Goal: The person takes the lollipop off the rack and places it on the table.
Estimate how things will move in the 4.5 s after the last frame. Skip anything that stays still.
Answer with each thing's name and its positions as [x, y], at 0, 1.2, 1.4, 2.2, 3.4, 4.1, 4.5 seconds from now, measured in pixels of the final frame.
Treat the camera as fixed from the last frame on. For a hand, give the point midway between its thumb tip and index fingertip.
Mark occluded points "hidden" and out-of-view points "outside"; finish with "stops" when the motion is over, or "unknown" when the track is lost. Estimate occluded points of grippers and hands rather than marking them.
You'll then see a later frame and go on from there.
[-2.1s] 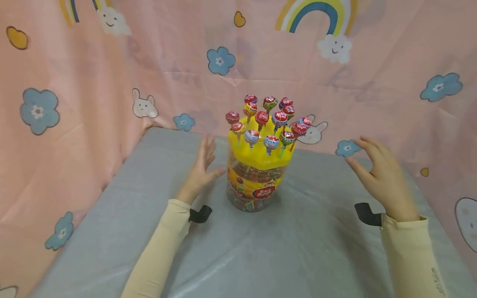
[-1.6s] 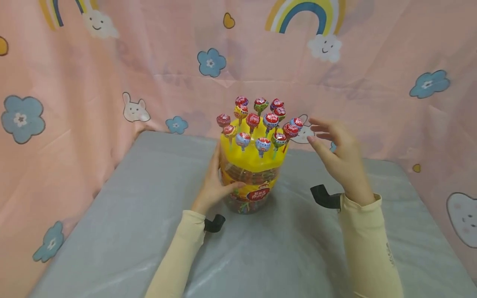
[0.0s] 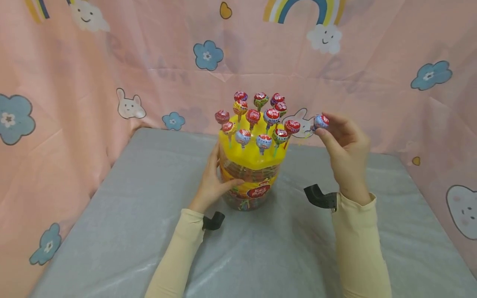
blue lollipop with yellow stick: [320, 123] [297, 193] [294, 194] [285, 194] stops
right hand: [324, 123] [302, 189] [300, 190] [303, 191] [310, 148] [301, 128] [298, 126]

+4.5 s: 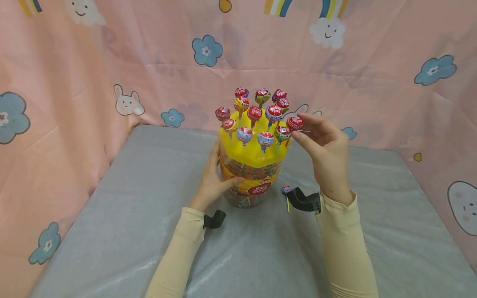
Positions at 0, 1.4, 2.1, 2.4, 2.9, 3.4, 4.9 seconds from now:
red lollipop with red stick: [294, 125] [305, 124] [318, 160] [317, 172] [313, 182] [309, 190] [308, 195]
right hand: [301, 123] [310, 123] [323, 157] [322, 170] [318, 179] [314, 187] [312, 192]

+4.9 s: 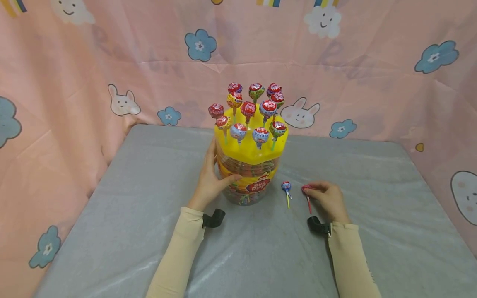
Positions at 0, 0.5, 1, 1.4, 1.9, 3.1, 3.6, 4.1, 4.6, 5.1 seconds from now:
green lollipop with green stick: [277, 131] [277, 131] [277, 131] [277, 131] [277, 131] [279, 130] [281, 128] [297, 131] [326, 149] [339, 171]
right hand: [311, 187] [315, 186] [320, 176] [323, 169] [314, 153] [283, 130] [285, 127] [299, 131] [329, 149] [341, 169]

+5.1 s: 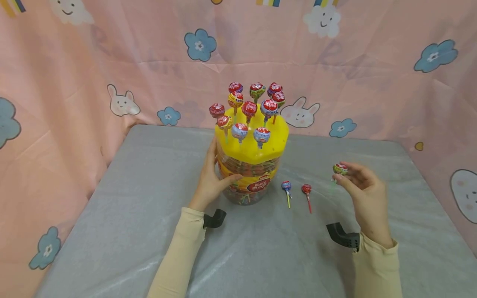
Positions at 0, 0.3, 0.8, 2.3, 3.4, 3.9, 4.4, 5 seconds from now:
green lollipop with green stick: [340, 171] [338, 174] [330, 184] [325, 191] stops
right hand: [341, 169] [340, 172] [334, 182] [330, 188] [332, 177] [321, 163] [293, 151] [273, 143]

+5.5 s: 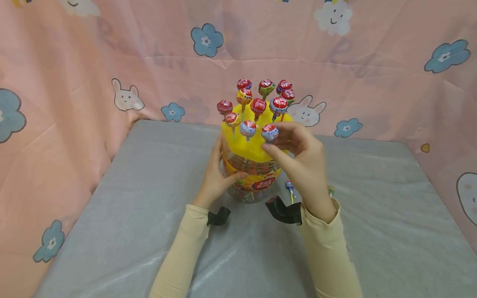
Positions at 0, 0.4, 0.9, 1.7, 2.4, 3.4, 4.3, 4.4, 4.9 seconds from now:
blue lollipop with yellow stick: [270, 133] [271, 133] [280, 132] [343, 160] [362, 173] [347, 195] [342, 192] [343, 193] [346, 197]
right hand: [275, 137] [276, 136] [283, 134] [343, 161] [363, 175] [352, 195] [349, 191] [351, 190] [350, 161]

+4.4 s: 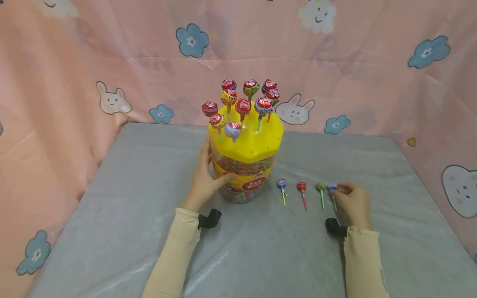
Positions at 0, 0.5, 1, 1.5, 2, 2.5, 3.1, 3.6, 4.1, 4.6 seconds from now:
blue lollipop with yellow stick: [233, 131] [233, 131] [233, 131] [233, 131] [234, 130] [255, 129] [330, 141] [370, 157] [367, 173] [356, 189]
right hand: [341, 186] [338, 158] [300, 131] [250, 134] [239, 132] [261, 130] [330, 139] [371, 156] [368, 173] [359, 187]

